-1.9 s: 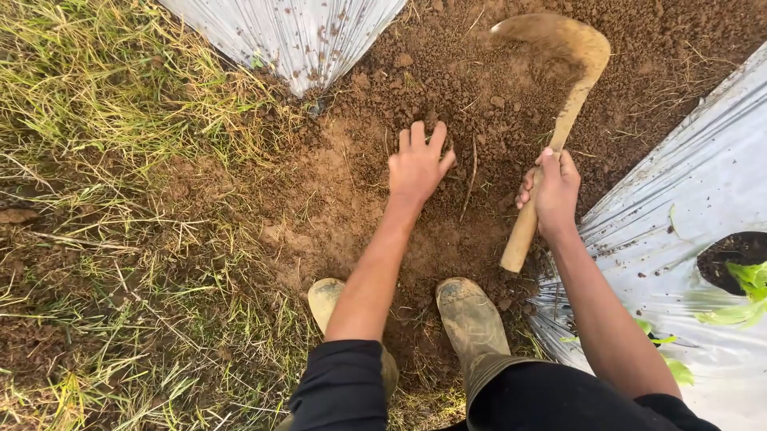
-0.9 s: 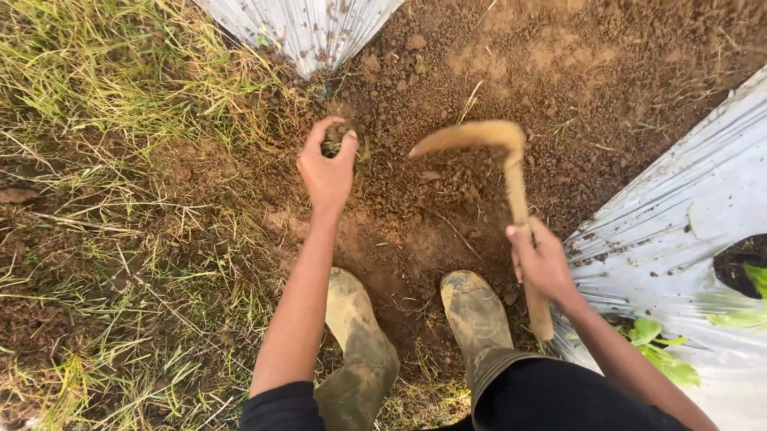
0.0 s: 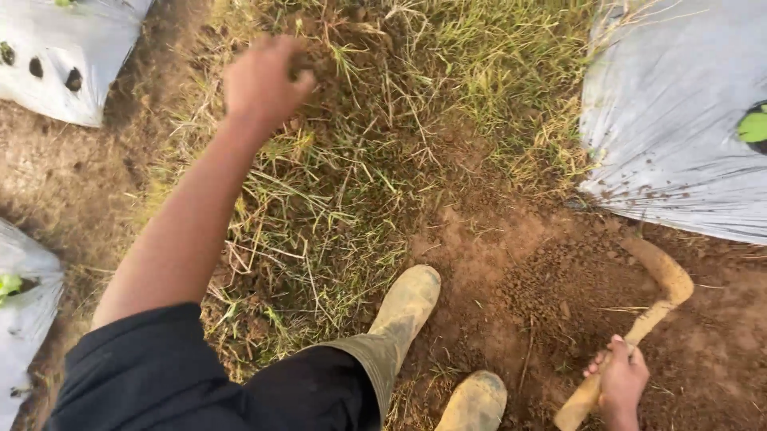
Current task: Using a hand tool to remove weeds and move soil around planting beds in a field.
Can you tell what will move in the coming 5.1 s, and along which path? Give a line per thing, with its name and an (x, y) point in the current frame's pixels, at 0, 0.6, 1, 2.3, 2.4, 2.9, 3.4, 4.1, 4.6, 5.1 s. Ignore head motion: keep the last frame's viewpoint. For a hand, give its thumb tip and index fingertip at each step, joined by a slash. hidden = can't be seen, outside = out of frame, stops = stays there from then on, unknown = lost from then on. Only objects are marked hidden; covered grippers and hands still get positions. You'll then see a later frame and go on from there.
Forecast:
curved sickle with wooden handle: (644, 324) (680, 327) (722, 322) (662, 219) (594, 235) (595, 246) (597, 250) (596, 240) (611, 260) (607, 263)
left hand: (302, 75)/(305, 62) (559, 232)/(568, 219) (585, 188)/(589, 141) (544, 168)/(539, 175) (543, 168)/(538, 174) (543, 166)/(536, 176) (538, 169)/(529, 177) (533, 167)/(528, 175) stops
right hand: (615, 338)/(609, 346) (642, 356)/(637, 365) (683, 357)/(679, 371) (601, 241)/(606, 230) (568, 261)/(565, 259) (569, 272)/(564, 270) (570, 275)/(566, 278) (570, 264)/(563, 267) (580, 286)/(572, 286) (580, 291)/(573, 292)

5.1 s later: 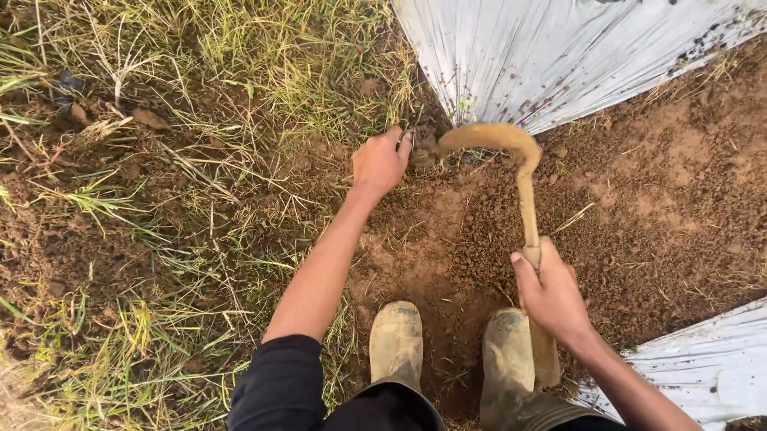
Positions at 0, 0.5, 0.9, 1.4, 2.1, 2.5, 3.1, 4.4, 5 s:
curved sickle with wooden handle: (529, 215) (536, 214) (528, 213) (517, 226) (607, 173) (550, 112) (474, 133) (459, 132) (513, 142)
left hand: (407, 142)/(403, 142) (409, 141)/(406, 155) (400, 144)/(399, 154) (403, 143)/(395, 158) (399, 142)/(399, 157) (431, 108)/(402, 65) (396, 85)/(399, 97) (377, 108)/(381, 114) (370, 123)/(381, 123)
right hand: (520, 260)/(515, 263) (522, 261)/(517, 265) (514, 259)/(509, 263) (508, 273)/(505, 281) (586, 233)/(583, 243) (533, 167)/(538, 179) (466, 179)/(465, 183) (445, 178)/(443, 180) (477, 184)/(471, 184)

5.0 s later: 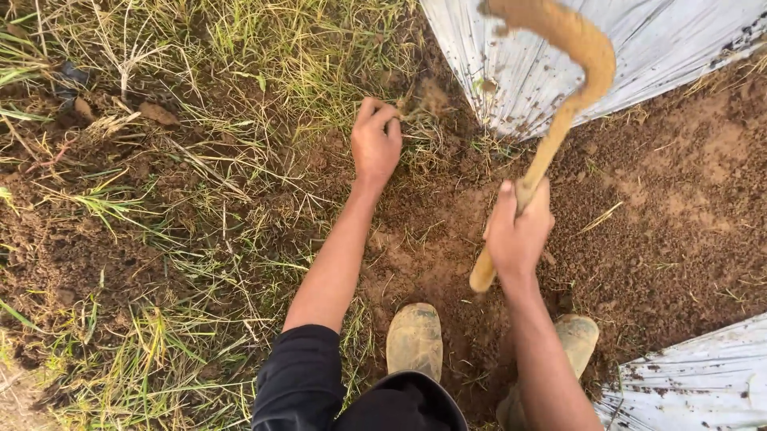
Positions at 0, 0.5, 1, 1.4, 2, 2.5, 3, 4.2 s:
curved sickle with wooden handle: (551, 141) (506, 220) (510, 229) (507, 222) (506, 238) (481, 261) (507, 252) (488, 245)
left hand: (391, 118)/(402, 118) (433, 126)/(405, 100) (422, 158)/(412, 166) (401, 148)/(391, 152) (409, 161)/(394, 166) (395, 147)/(373, 147) (393, 143)/(379, 174) (400, 159)/(394, 186)
right hand: (510, 185)/(504, 186) (476, 260)/(469, 255) (480, 267)/(472, 266) (485, 258)/(484, 263) (479, 277)/(476, 275) (458, 299)/(452, 306) (484, 285)/(476, 293) (461, 270)/(452, 272)

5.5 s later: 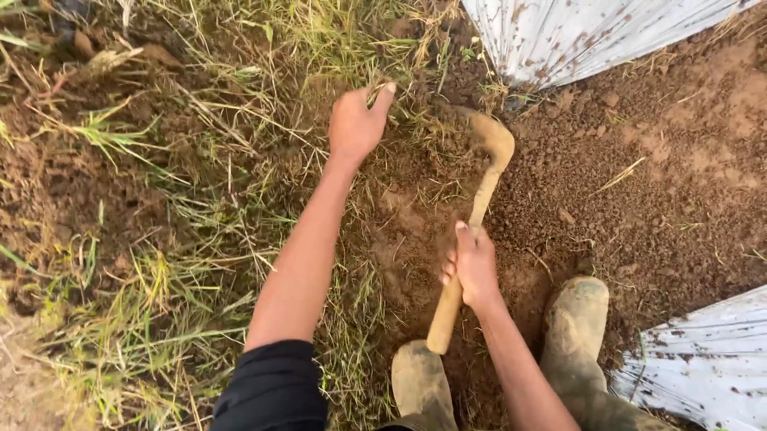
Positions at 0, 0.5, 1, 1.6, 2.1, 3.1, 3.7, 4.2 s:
curved sickle with wooden handle: (483, 199) (485, 186) (461, 163) (488, 187) (470, 162) (501, 195) (489, 183) (503, 207)
left hand: (394, 86)/(375, 82) (397, 93)/(382, 92) (397, 89)/(389, 118) (397, 89)/(389, 119) (396, 87)/(386, 118) (397, 95)/(394, 122) (399, 90)/(386, 121) (391, 91)/(379, 123)
right hand: (457, 225)/(451, 245) (464, 214)/(457, 224) (444, 195)/(439, 203) (469, 217)/(470, 228) (456, 192)/(454, 200) (481, 225)/(481, 234) (469, 216)/(464, 222) (477, 241)/(477, 251)

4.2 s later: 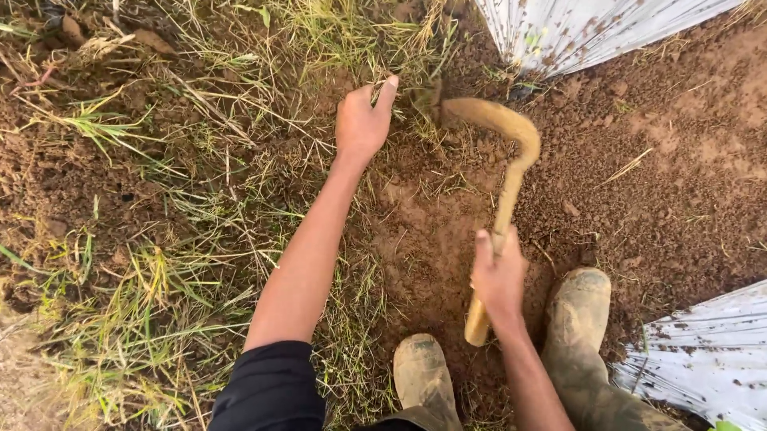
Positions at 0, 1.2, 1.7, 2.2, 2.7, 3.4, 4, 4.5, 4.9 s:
curved sickle with wooden handle: (508, 200) (606, 163) (562, 185) (538, 196) (497, 186) (524, 202) (516, 188) (485, 175) (468, 175)
left hand: (393, 80)/(381, 114) (398, 72)/(385, 108) (397, 73)/(384, 108) (398, 72)/(385, 108) (401, 73)/(388, 76) (394, 74)/(390, 108) (404, 80)/(396, 114) (404, 78)/(389, 82) (397, 73)/(388, 108)
right hand: (481, 234)/(481, 245) (535, 200)/(533, 198) (523, 234)/(519, 237) (511, 246)/(509, 257) (478, 230)/(474, 232) (498, 257)/(494, 252) (487, 229)/(490, 234) (461, 215)/(463, 223) (453, 218)/(455, 223)

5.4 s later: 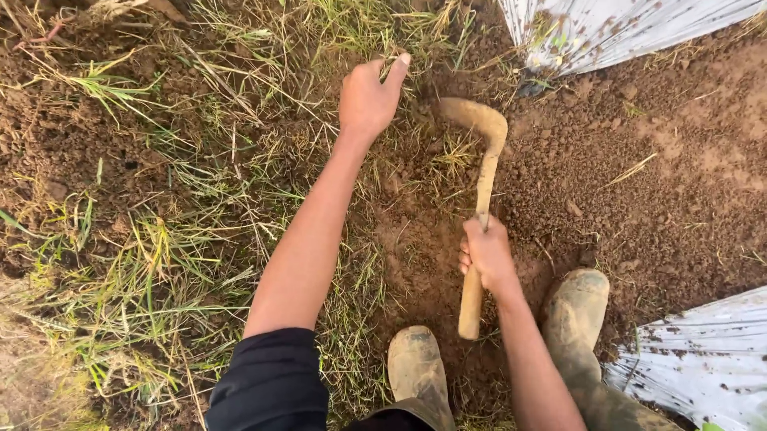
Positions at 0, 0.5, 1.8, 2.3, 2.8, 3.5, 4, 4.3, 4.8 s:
curved sickle with wooden handle: (485, 183) (468, 162) (458, 177) (472, 182) (580, 181) (554, 182) (523, 193) (522, 136) (506, 154)
left hand: (406, 60)/(400, 75) (407, 59)/(387, 58) (385, 45)/(365, 38) (367, 74)/(351, 54) (413, 154)/(415, 133) (440, 178)/(433, 154) (416, 168)/(411, 151) (396, 150)/(382, 135) (378, 151)/(381, 153)
right hand: (465, 226)/(464, 229) (454, 203)/(452, 209) (451, 218)/(458, 226) (470, 221)/(479, 227) (607, 226)/(609, 237) (555, 228)/(554, 235) (526, 239)/(524, 242) (511, 183)/(510, 185) (503, 203)/(501, 207)

